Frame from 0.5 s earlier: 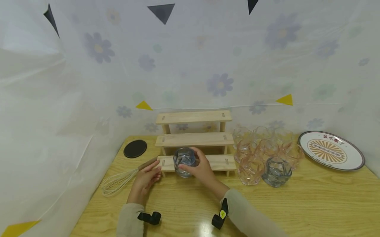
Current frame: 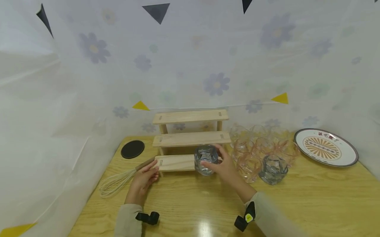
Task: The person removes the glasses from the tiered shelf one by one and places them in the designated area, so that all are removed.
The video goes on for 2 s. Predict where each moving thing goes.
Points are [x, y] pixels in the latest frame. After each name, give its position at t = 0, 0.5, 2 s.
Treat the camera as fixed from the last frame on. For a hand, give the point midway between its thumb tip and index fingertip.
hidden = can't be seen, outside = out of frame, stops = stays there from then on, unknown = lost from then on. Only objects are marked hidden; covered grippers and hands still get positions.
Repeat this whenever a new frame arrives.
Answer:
blue-gray faceted glass: [206, 160] [259, 148] [304, 170]
right hand: [208, 154] [264, 140] [314, 165]

